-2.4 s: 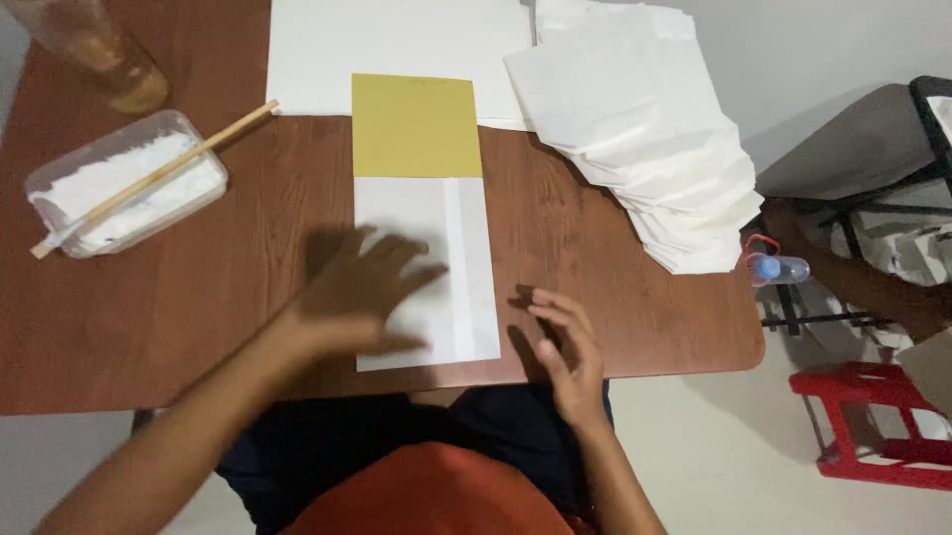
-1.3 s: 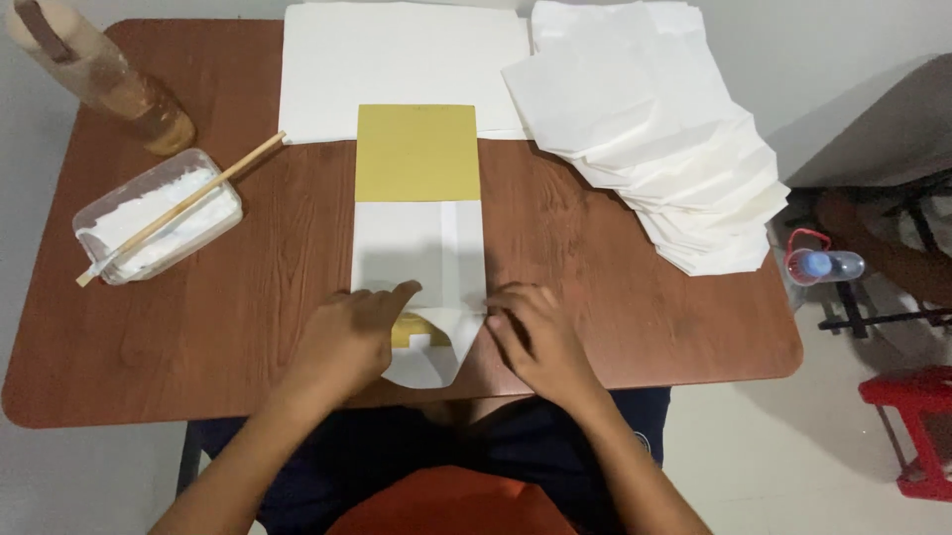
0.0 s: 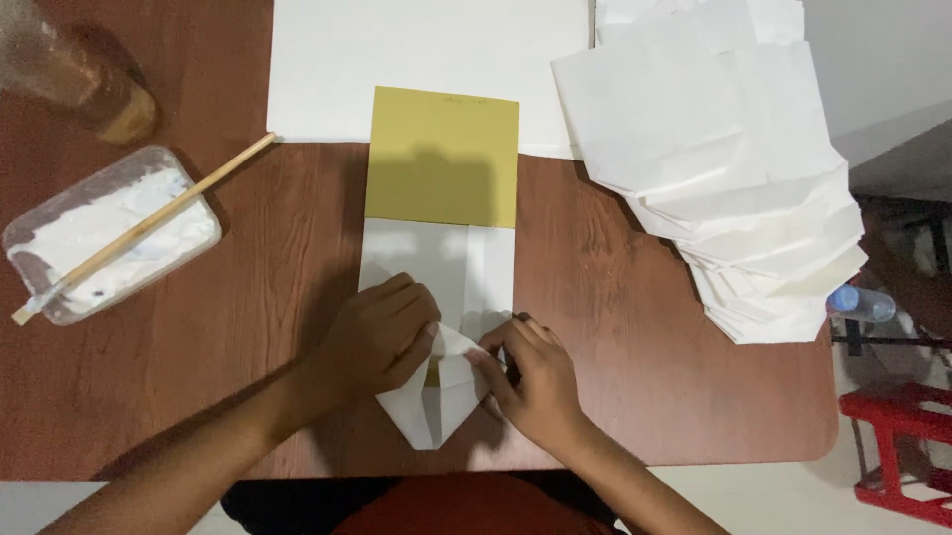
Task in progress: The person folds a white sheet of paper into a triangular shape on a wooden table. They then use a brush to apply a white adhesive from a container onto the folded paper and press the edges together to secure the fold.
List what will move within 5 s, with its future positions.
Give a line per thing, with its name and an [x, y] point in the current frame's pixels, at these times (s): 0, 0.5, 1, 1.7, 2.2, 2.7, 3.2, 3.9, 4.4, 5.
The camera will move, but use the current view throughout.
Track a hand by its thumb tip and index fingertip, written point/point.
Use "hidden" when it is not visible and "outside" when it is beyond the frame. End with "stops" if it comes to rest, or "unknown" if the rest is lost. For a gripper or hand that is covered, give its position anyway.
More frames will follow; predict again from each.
white paper sleeve folded around a yellow card: [440, 315] [439, 305] [442, 305] [437, 301] stops
left hand: [434, 321]/[429, 333] [434, 310]/[447, 315] [465, 338]/[460, 329] [435, 297]/[433, 306] [432, 284]/[426, 286] [429, 288]/[422, 295] [401, 312]/[392, 314] [390, 312]/[375, 321] [401, 319]/[385, 326] [402, 311]/[391, 321]
right hand: [473, 351]/[485, 355] [469, 347]/[485, 357] [469, 349]/[484, 357] [456, 303]/[456, 310] [445, 288]/[457, 300] [464, 315]/[468, 308] [466, 322]/[471, 312] [472, 315]/[467, 312] [459, 322]/[471, 315] [462, 320]/[468, 313]

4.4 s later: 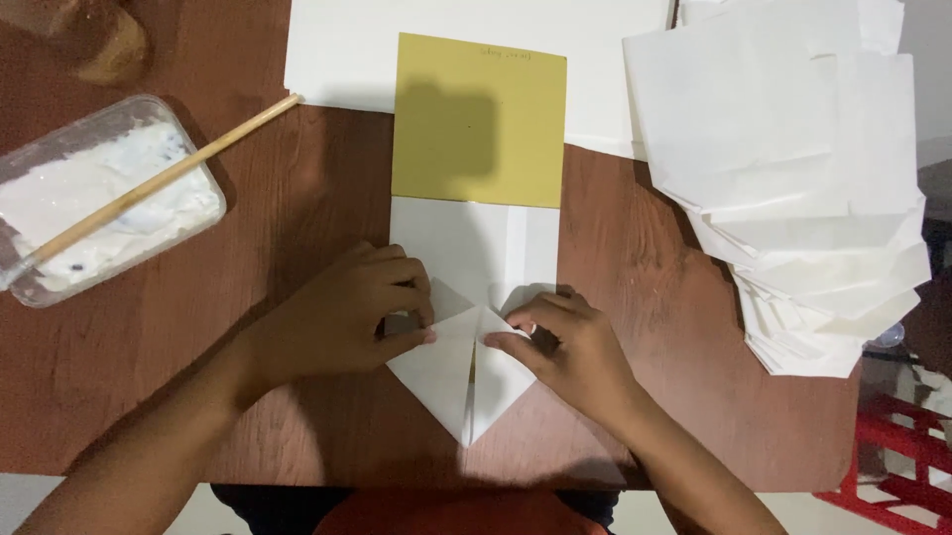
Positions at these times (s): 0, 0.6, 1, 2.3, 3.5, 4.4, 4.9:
left hand: [433, 331]/[413, 336] [435, 322]/[421, 332] [440, 339]/[436, 334] [433, 343]/[431, 336] [482, 287]/[481, 293] stops
right hand: [494, 336]/[507, 329] [498, 335]/[505, 328] [498, 330]/[497, 342] [504, 336]/[501, 320] [509, 315]/[513, 325] [516, 326]/[511, 289] [510, 325]/[503, 293]

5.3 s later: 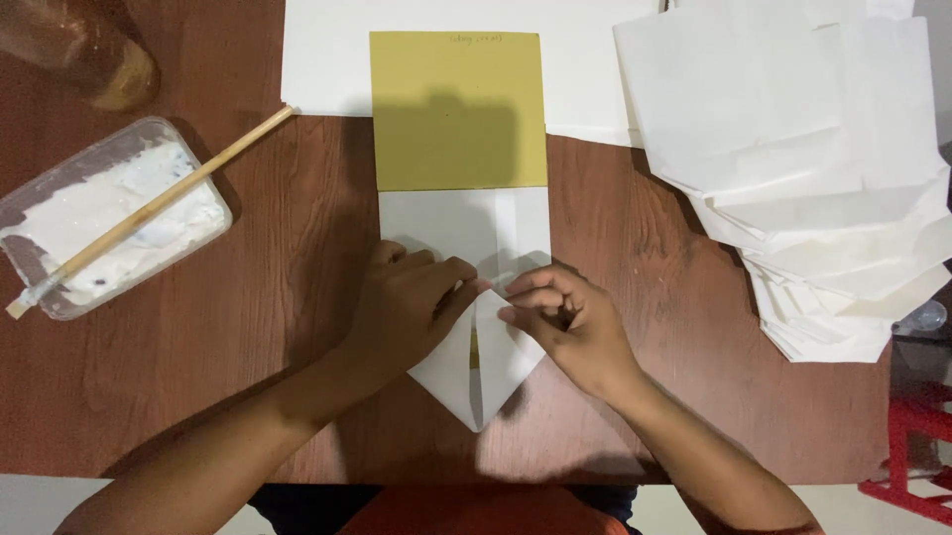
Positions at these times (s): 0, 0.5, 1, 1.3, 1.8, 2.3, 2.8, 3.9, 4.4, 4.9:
white paper sleeve folded around a yellow card: [473, 297] [469, 295] [467, 293] [466, 288] [464, 289] [459, 291] [451, 302] [452, 327] [444, 337] [446, 323]
left hand: [476, 277]/[473, 283] [483, 285]/[463, 286] [438, 311]/[424, 318] [437, 309]/[425, 317] [442, 320]/[437, 319] [447, 329]/[448, 316] [444, 362]/[439, 382] [435, 400]/[462, 384] [407, 405]/[410, 377] [418, 398]/[414, 423]
right hand: [508, 313]/[505, 290] [509, 310]/[507, 304] [513, 305]/[510, 309] [513, 304]/[503, 316] [523, 306]/[510, 333] [499, 314]/[498, 311] [519, 377]/[519, 366] [537, 418]/[528, 399] [526, 425]/[511, 403] [519, 424]/[516, 400]

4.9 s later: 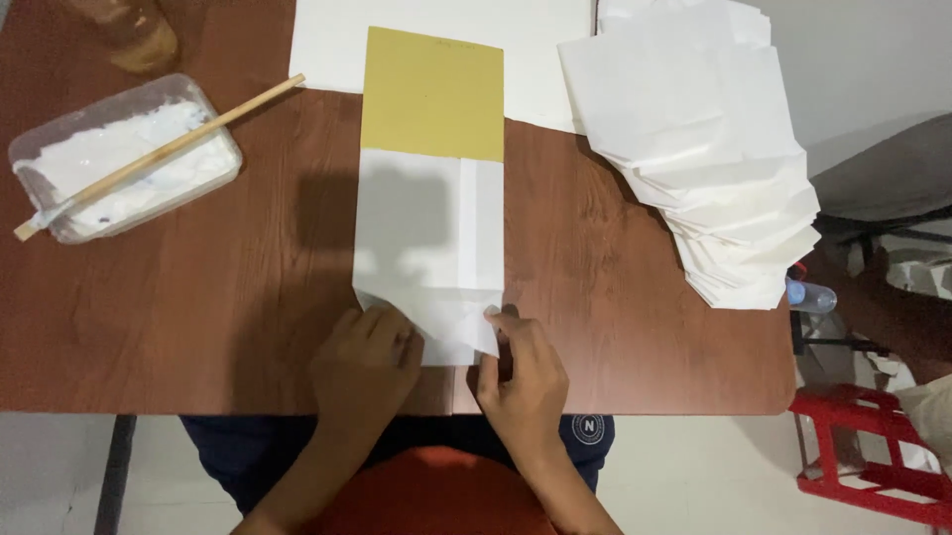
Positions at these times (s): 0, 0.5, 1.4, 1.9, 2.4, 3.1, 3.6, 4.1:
white paper sleeve folded around a yellow card: [430, 257] [434, 264] [449, 264] [447, 261] [444, 263] [440, 265] [436, 257] [440, 254]
left hand: [403, 331]/[400, 349] [357, 371]/[353, 381] [447, 325]/[455, 244] [445, 329]/[457, 242] [446, 333]/[454, 242] [390, 357]/[371, 383] [388, 368]/[359, 368] [395, 299]/[362, 307]
right hand: [494, 342]/[492, 318] [514, 350]/[493, 328] [519, 363]/[509, 353] [478, 354]/[475, 281] [486, 438]/[478, 373] [449, 282]/[428, 242] [445, 276]/[429, 229] [452, 270]/[434, 227]

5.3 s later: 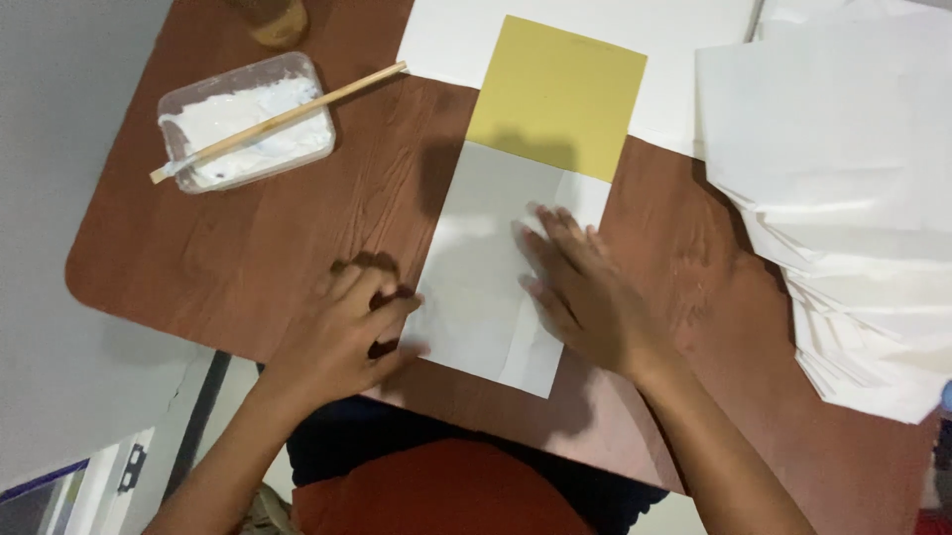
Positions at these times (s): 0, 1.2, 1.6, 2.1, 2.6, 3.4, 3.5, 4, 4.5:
left hand: [408, 347]/[408, 315] [478, 379]/[516, 347] [472, 367]/[508, 345] [474, 372]/[497, 359] [464, 361]/[487, 358] [440, 317]/[474, 299] [439, 305]/[480, 287] [470, 298]/[500, 254] [484, 255]/[467, 261]
right hand: [530, 284]/[521, 230] [517, 379]/[514, 352] [514, 386]/[506, 347] [538, 392]/[499, 361] [537, 394]/[506, 369] [557, 380]/[547, 368] [573, 370]/[556, 357] [511, 295]/[515, 292] [515, 266]/[520, 281]

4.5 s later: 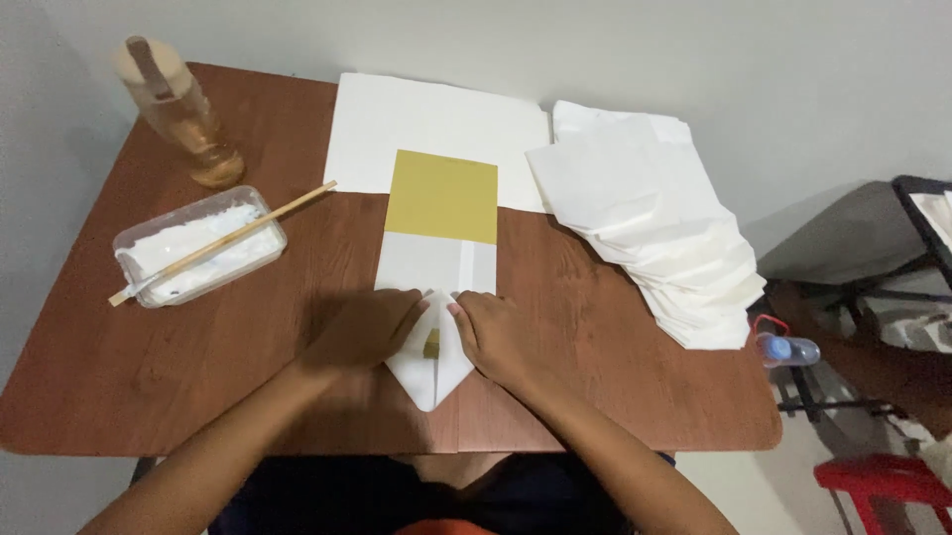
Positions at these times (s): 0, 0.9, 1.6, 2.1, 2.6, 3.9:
white paper sleeve folded around a yellow card: [434, 309] [432, 299] [432, 292] stops
left hand: [426, 307]/[411, 320] [427, 288]/[420, 294] [413, 308]/[398, 308] [404, 298]/[400, 305] [408, 314]/[407, 308] [403, 315]/[407, 315]
right hand: [452, 303]/[458, 319] [444, 315]/[451, 298] [458, 308]/[456, 301] [459, 292]/[449, 299] [453, 301]/[448, 314] [448, 303]/[438, 301]

